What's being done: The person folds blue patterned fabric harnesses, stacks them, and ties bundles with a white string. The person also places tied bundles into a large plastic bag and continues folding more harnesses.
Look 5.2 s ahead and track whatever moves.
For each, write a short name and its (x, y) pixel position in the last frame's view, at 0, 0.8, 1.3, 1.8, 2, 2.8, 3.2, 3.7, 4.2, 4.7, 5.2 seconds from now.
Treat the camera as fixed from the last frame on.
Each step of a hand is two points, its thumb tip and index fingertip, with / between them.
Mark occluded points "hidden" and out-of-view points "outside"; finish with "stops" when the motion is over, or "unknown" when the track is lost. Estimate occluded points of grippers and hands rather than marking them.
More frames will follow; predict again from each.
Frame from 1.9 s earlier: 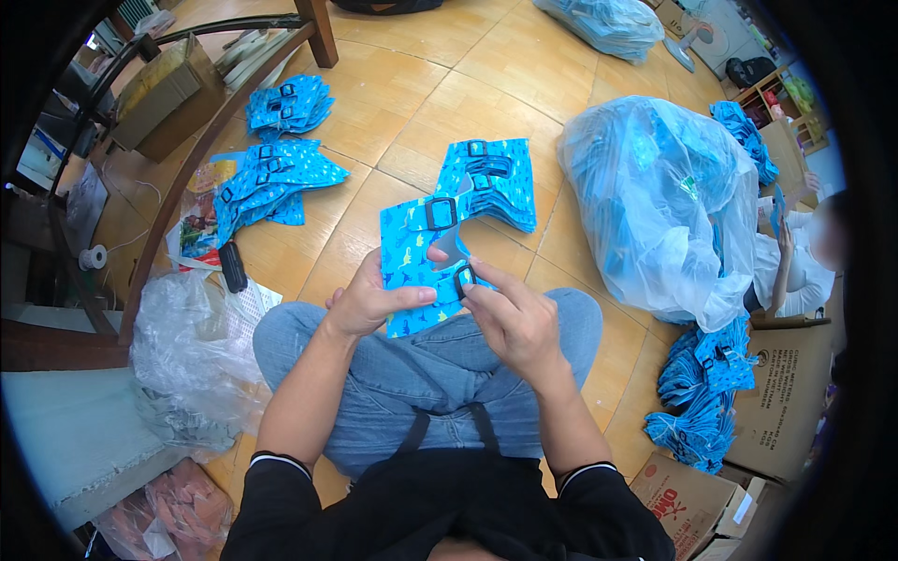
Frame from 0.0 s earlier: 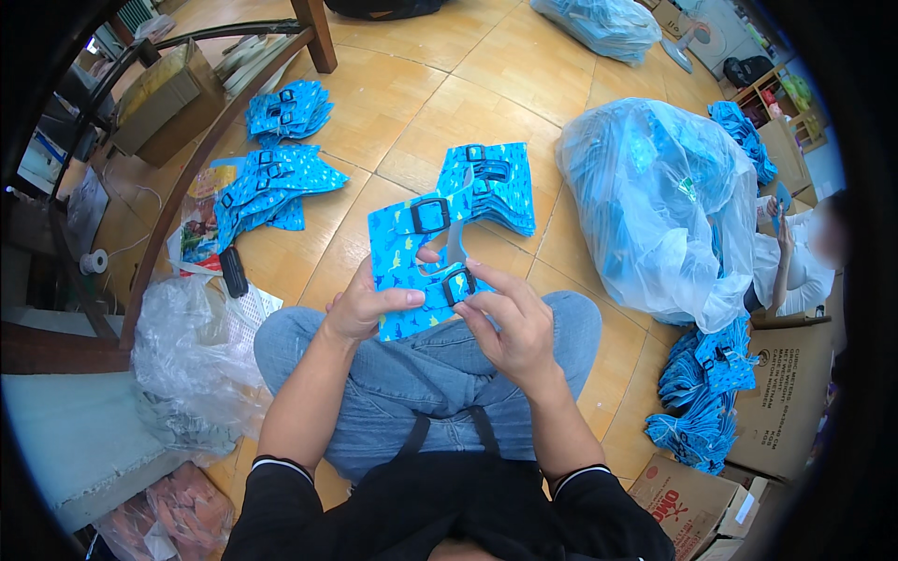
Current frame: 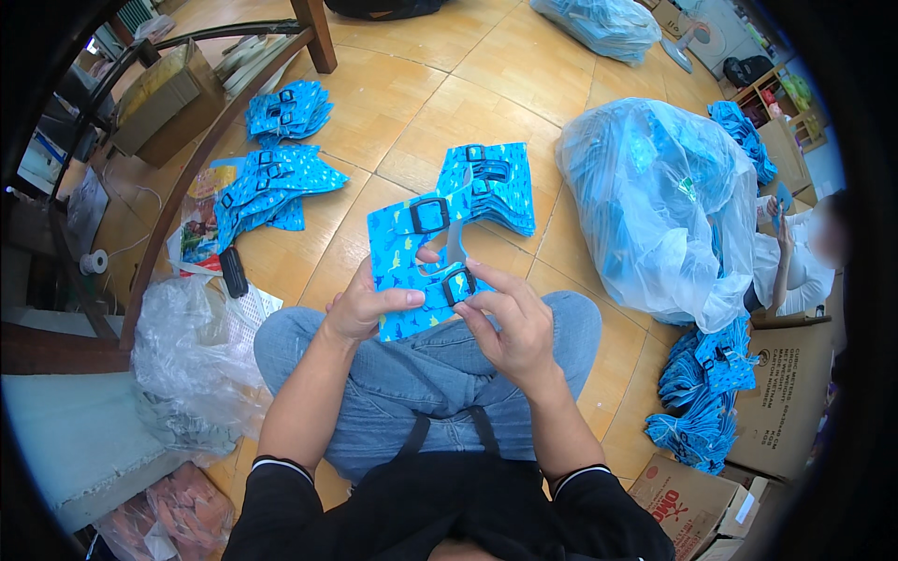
blue patterned harness with black buckles: (424, 264) (426, 264) (427, 265) (424, 266) (425, 267) (443, 294) (441, 295) (441, 297) (440, 298) (453, 287) (453, 267)
right hand: (459, 310)/(474, 295) (461, 309)/(466, 292) (462, 308)/(467, 294) (463, 304)/(467, 291) (465, 308)/(471, 294) (482, 280)/(491, 260) (482, 277)/(489, 262) (483, 284)/(486, 267) (483, 288)/(484, 272) (477, 283)/(494, 246) (483, 272)/(500, 238)

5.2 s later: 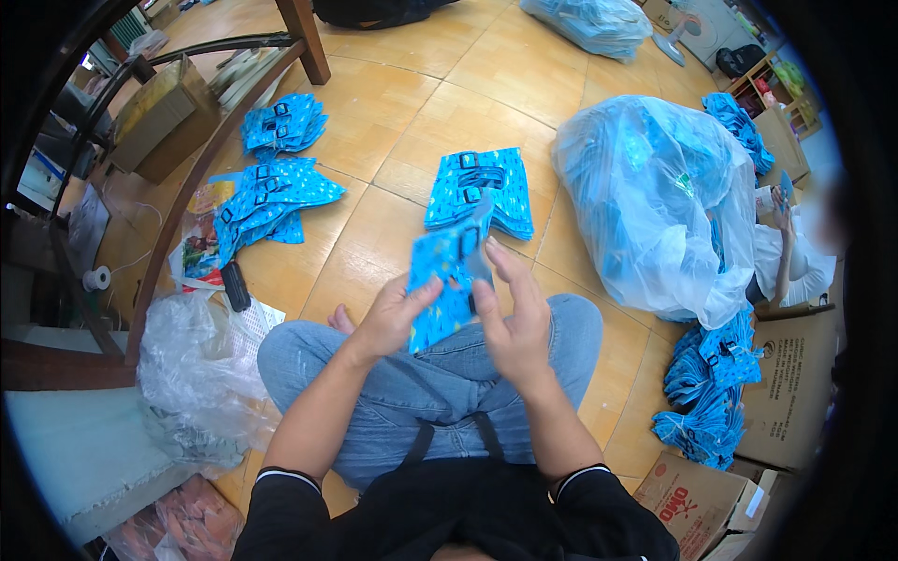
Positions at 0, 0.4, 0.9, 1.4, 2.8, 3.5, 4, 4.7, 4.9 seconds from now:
blue patterned harness with black buckles: (449, 278) (442, 279) (460, 273) (449, 307) (482, 244) (485, 270) (479, 270) (484, 242) (486, 231)
left hand: (435, 284)/(453, 276) (445, 289)/(455, 259) (457, 310)/(464, 286) (439, 312)/(459, 290) (407, 252)/(410, 233) (406, 250)/(412, 247) (504, 494)/(541, 498) (571, 359)/(583, 333) (427, 221)/(418, 198)
right hand: (479, 282)/(494, 247) (487, 274)/(472, 260) (460, 294)/(496, 233) (501, 271)/(481, 256) (520, 270)/(512, 253) (509, 262)/(524, 252) (516, 264)/(522, 247) (532, 268)/(535, 262) (541, 247)/(548, 239)

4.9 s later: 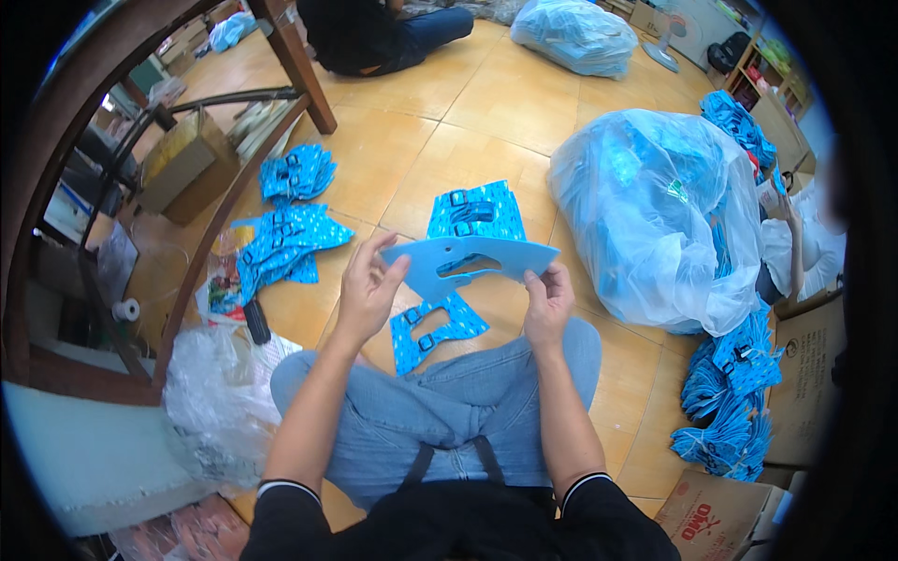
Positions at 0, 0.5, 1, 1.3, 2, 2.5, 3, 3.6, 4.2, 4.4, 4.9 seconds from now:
blue patterned harness with black buckles: (470, 261) (448, 240) (447, 248) (449, 249) (472, 214) stops
blue patterned harness with black buckles: (435, 328) (435, 328) (435, 328) (435, 328) (435, 328) (430, 331) (426, 335) (431, 272) stops
left hand: (410, 255)/(402, 236) (387, 267)/(388, 254) (378, 261)/(373, 235) (385, 261)/(376, 236) (391, 260)/(394, 252) (378, 257)/(381, 249) (375, 261)/(378, 252) (390, 263)/(390, 254) (394, 268)/(392, 261) stops
right hand: (527, 272)/(533, 263) (501, 266)/(498, 249) (502, 261)/(505, 237) (503, 258)/(508, 238) (528, 243)/(540, 233) (452, 324)/(461, 299) (445, 318)/(449, 304) (480, 278)/(479, 272) stops

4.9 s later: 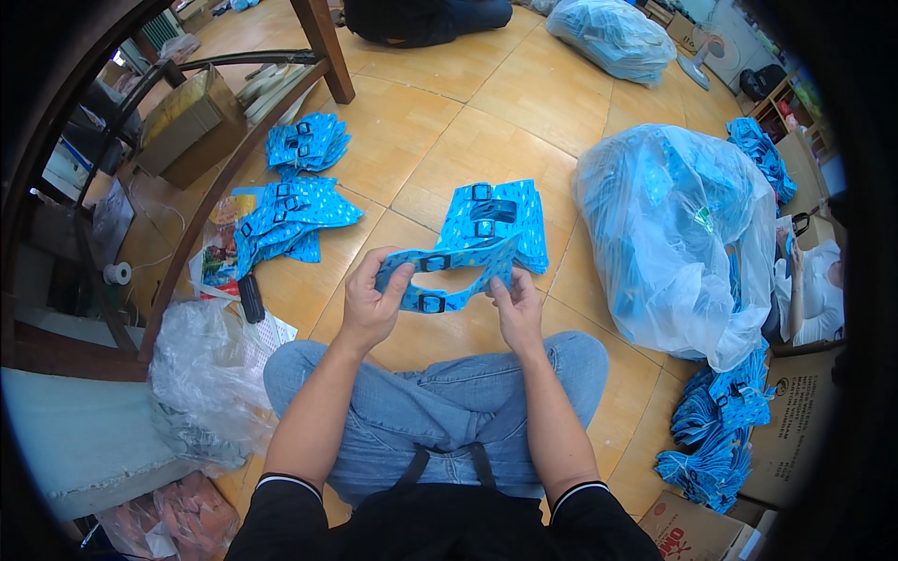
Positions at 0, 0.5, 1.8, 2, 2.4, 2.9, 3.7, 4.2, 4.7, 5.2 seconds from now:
blue patterned harness with black buckles: (448, 278) (446, 279) (448, 269) (463, 258) (464, 267) (444, 265) (470, 256) (485, 257) (498, 259) (504, 215)
left hand: (409, 267)/(404, 257) (405, 265)/(398, 258) (403, 252)/(402, 237) (412, 272)/(423, 253) (376, 269)/(419, 265) (368, 275)/(405, 261) (400, 297)/(402, 228) (413, 302)/(410, 231) (432, 305)/(429, 246) (445, 253)/(437, 225)
right hand: (493, 281)/(494, 272) (488, 282)/(490, 273) (505, 279)/(503, 278) (535, 285)/(535, 272) (582, 325)/(560, 299) (593, 323)/(556, 306) (575, 311)/(574, 293) (573, 314)/(575, 296) (567, 313)/(573, 292) (560, 247)/(565, 234)

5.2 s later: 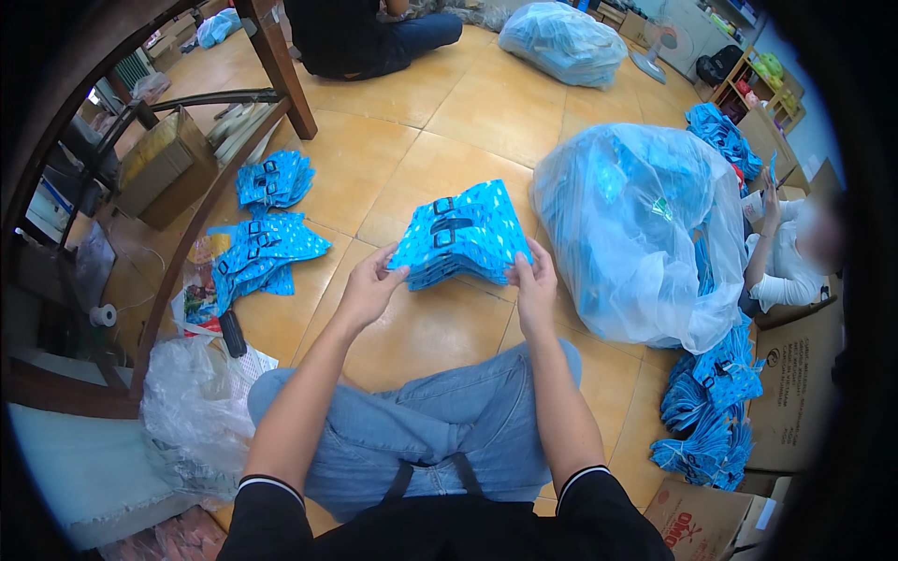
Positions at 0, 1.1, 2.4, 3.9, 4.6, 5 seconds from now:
stack of blue patterned harnesses: (459, 248) (459, 248) (459, 248) (453, 257) (446, 249) (438, 314)
white string: hidden (254, 384) (337, 461) (450, 325) (444, 300) (370, 322)
left hand: (407, 274)/(399, 248) (273, 426)/(273, 424) (321, 482)/(343, 468) (449, 303)/(455, 297) (441, 284)/(444, 281) (394, 344)/(396, 337)
right hand: (518, 255)/(523, 243) (519, 269)/(521, 264) (434, 429)/(411, 409) (452, 283)/(463, 256) (443, 245)/(436, 250) (480, 291)/(445, 308)

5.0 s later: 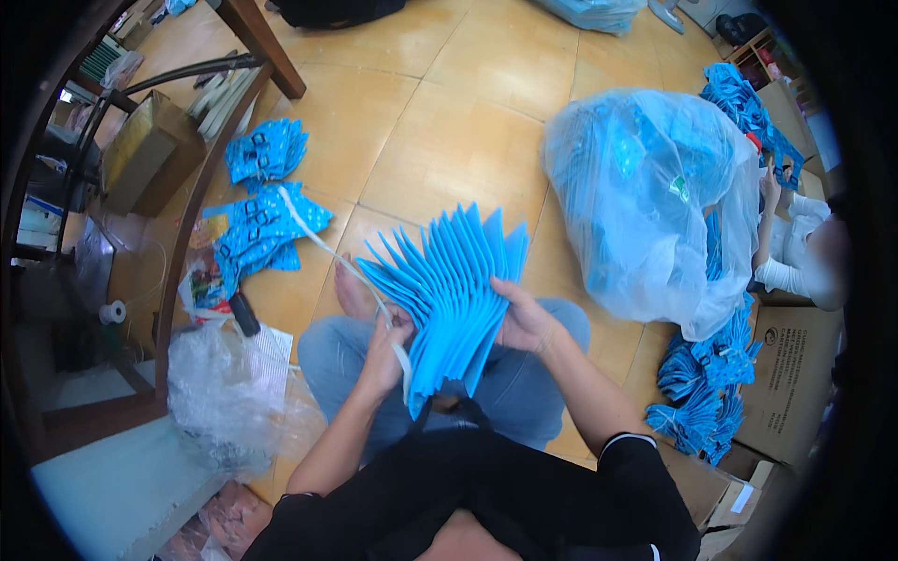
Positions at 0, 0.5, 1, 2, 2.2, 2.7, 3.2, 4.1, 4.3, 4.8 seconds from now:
stack of blue patterned harnesses: (449, 297) (437, 359) (449, 368) stops
white string: (382, 306) (383, 353) (400, 378) (379, 339) (385, 357) (385, 347) (370, 376) (388, 403) (372, 383) (430, 367)
left hand: (406, 326)/(408, 318) (408, 375)/(403, 371) (440, 381)/(407, 363) (435, 379)/(425, 361) (407, 372)/(411, 362) (399, 367)/(403, 366) (446, 390)/(448, 380) (393, 383)/(398, 379) (368, 379)/(380, 369) (421, 384)/(418, 379)
right hand: (491, 278)/(455, 290) (466, 355)/(443, 349) (465, 385)/(459, 364) (486, 385)/(490, 371) (519, 377)/(495, 369) (496, 367)/(478, 370) (469, 374)/(462, 376) (480, 380)/(476, 378) (480, 379)/(478, 373) (475, 374)/(472, 373)

